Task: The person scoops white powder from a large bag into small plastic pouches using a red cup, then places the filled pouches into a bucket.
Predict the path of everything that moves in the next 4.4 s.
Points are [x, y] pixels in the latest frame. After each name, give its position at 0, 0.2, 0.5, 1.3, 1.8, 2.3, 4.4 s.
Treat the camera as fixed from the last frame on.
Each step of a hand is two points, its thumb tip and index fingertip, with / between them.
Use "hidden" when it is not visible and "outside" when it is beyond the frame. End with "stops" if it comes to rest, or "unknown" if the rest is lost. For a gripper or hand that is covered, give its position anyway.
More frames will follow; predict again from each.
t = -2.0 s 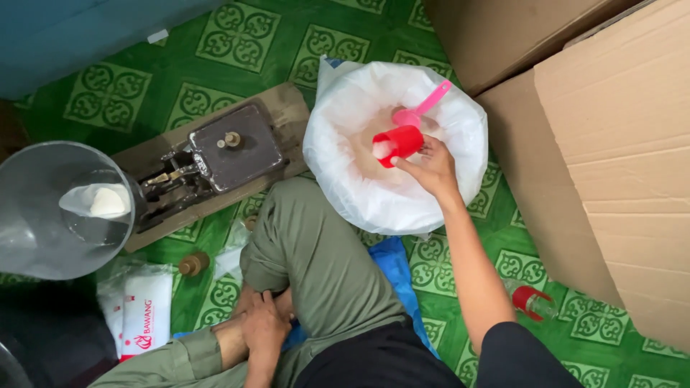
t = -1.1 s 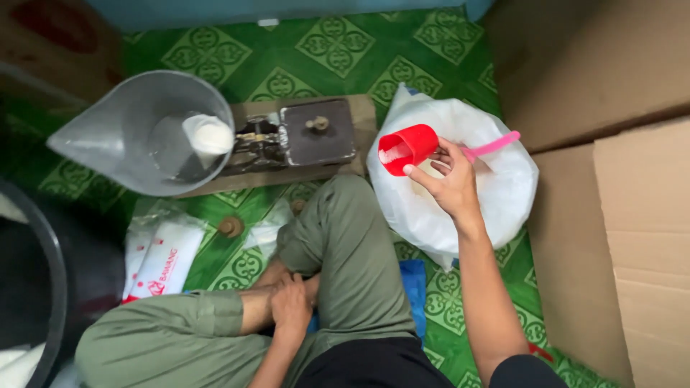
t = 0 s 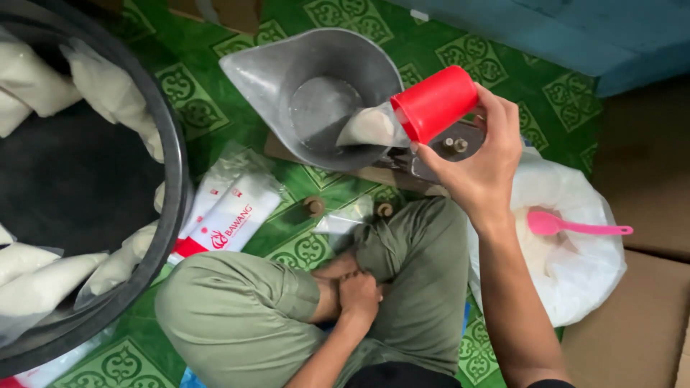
red plastic cup: [434, 105] [423, 100] [416, 98] [526, 151] [591, 225] [573, 265] [536, 165]
left hand: [381, 291]/[366, 283] [380, 293]/[366, 283] [379, 295]/[364, 285] [376, 281]/[360, 286] [384, 292]/[364, 299] [368, 311]/[358, 310] outside
right hand: [421, 143]/[471, 86] [411, 141]/[460, 82] [406, 136]/[455, 78] [505, 182]/[561, 143] [575, 245]/[615, 230] [554, 272]/[593, 259] [537, 196]/[572, 156]

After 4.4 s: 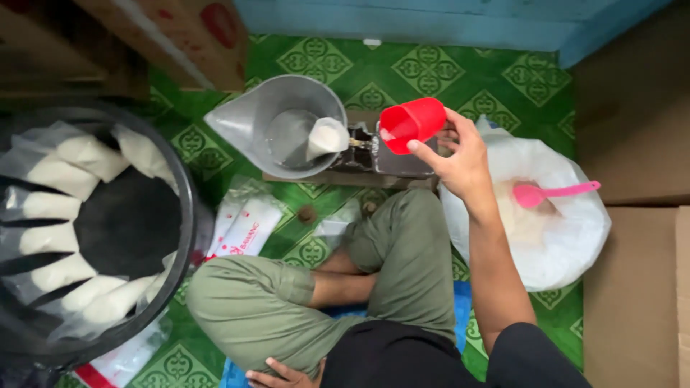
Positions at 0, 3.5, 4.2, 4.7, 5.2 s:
red plastic cup: [412, 125] [535, 195] [520, 155] [457, 136] [427, 144]
right hand: [416, 147]/[441, 112] [525, 197]/[551, 196] [518, 169]/[542, 155] [461, 156]/[479, 131] [432, 163]/[450, 137]

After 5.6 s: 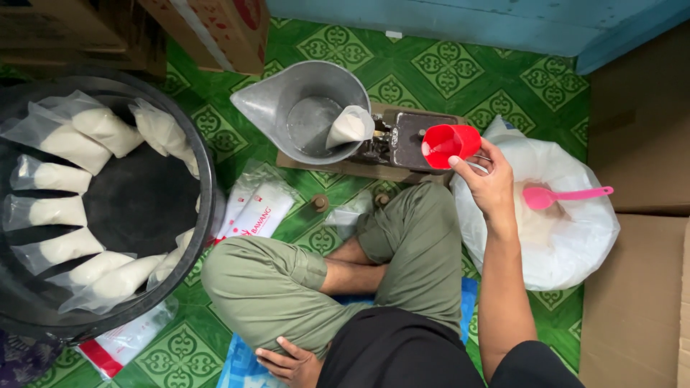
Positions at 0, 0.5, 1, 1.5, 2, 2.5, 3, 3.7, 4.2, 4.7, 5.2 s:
red plastic cup: [451, 145] [448, 148] [445, 148] [440, 148] [435, 147] [420, 127] [383, 102] [357, 99] [356, 100] [357, 100] [371, 105]
left hand: [289, 343]/[279, 338] [288, 343]/[279, 338] [296, 340]/[279, 338] [287, 343]/[279, 337] [286, 341]/[279, 336] [285, 336]/[277, 331] [281, 331]/[273, 330] [278, 331]/[270, 331] [279, 331]/[269, 332] [279, 333]/[270, 334] [282, 335]/[275, 336]
right hand: [455, 164]/[472, 140] [453, 166]/[470, 141] [449, 166]/[467, 142] [444, 166]/[463, 141] [438, 164]/[457, 139] [422, 148]/[443, 119] [380, 131]/[407, 89] [353, 128]/[378, 81] [351, 129]/[377, 83] [352, 130]/[379, 84] [366, 133]/[396, 92]

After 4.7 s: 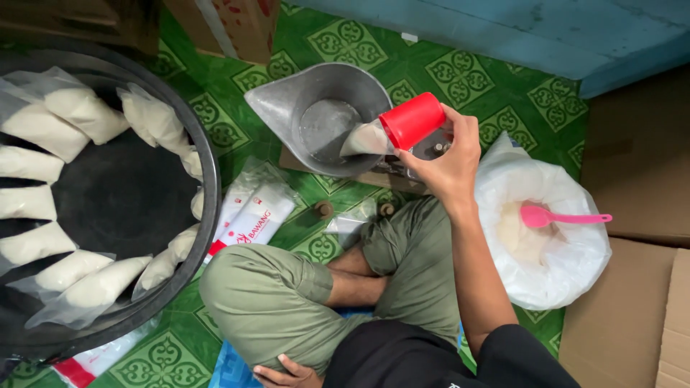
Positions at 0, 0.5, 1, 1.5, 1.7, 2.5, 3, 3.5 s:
red plastic cup: [412, 121] [425, 127] [486, 148] [529, 175] [528, 178] [519, 175] [478, 145] [432, 124]
left hand: [287, 352]/[281, 355] [291, 354]/[285, 357] [295, 359]/[290, 359] [342, 350]/[294, 358] [346, 350]/[295, 359] [346, 349]/[295, 357] [310, 350]/[295, 354] [296, 351]/[290, 354]
right hand: [401, 152]/[439, 107] [414, 156]/[454, 117] [480, 178]/[517, 142] [522, 199]/[557, 173] [523, 201]/[557, 177] [515, 197]/[545, 173] [466, 172]/[507, 137] [419, 157]/[462, 111]

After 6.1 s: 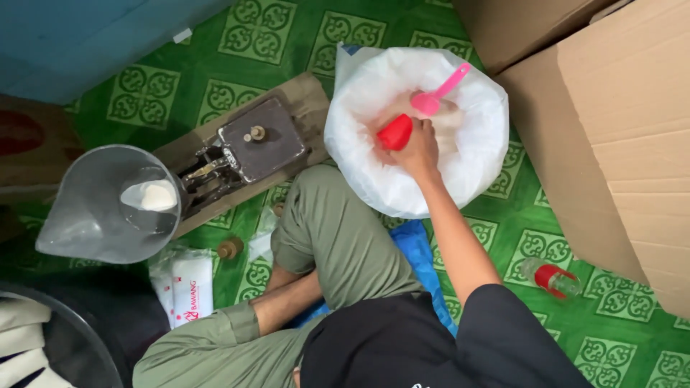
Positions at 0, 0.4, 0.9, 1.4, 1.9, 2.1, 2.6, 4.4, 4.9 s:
red plastic cup: [395, 133] [408, 127] [413, 118] [299, 127] [149, 161] [128, 170] [115, 192] [337, 132] [415, 119]
right hand: [390, 154]/[407, 124] [402, 144]/[425, 122] [404, 135]/[437, 109] [310, 151]/[321, 103] [170, 189]/[160, 130] [153, 199]/[132, 140] [147, 218]/[109, 166] [337, 157]/[361, 115] [409, 144]/[434, 105]

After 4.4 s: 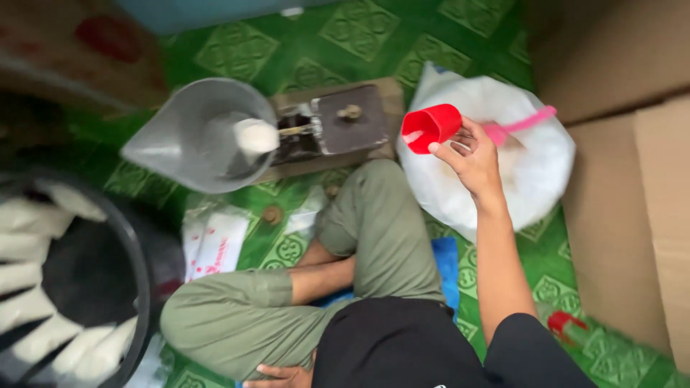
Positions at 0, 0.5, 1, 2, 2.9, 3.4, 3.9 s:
red plastic cup: [430, 127] [488, 140] [481, 128] [348, 126] [342, 130] [307, 122] [243, 118]
right hand: [426, 149]/[454, 119] [474, 161]/[511, 131] [478, 152]/[504, 127] [358, 149]/[368, 109] [351, 153]/[359, 115] [318, 146]/[329, 103] [249, 149]/[259, 89]

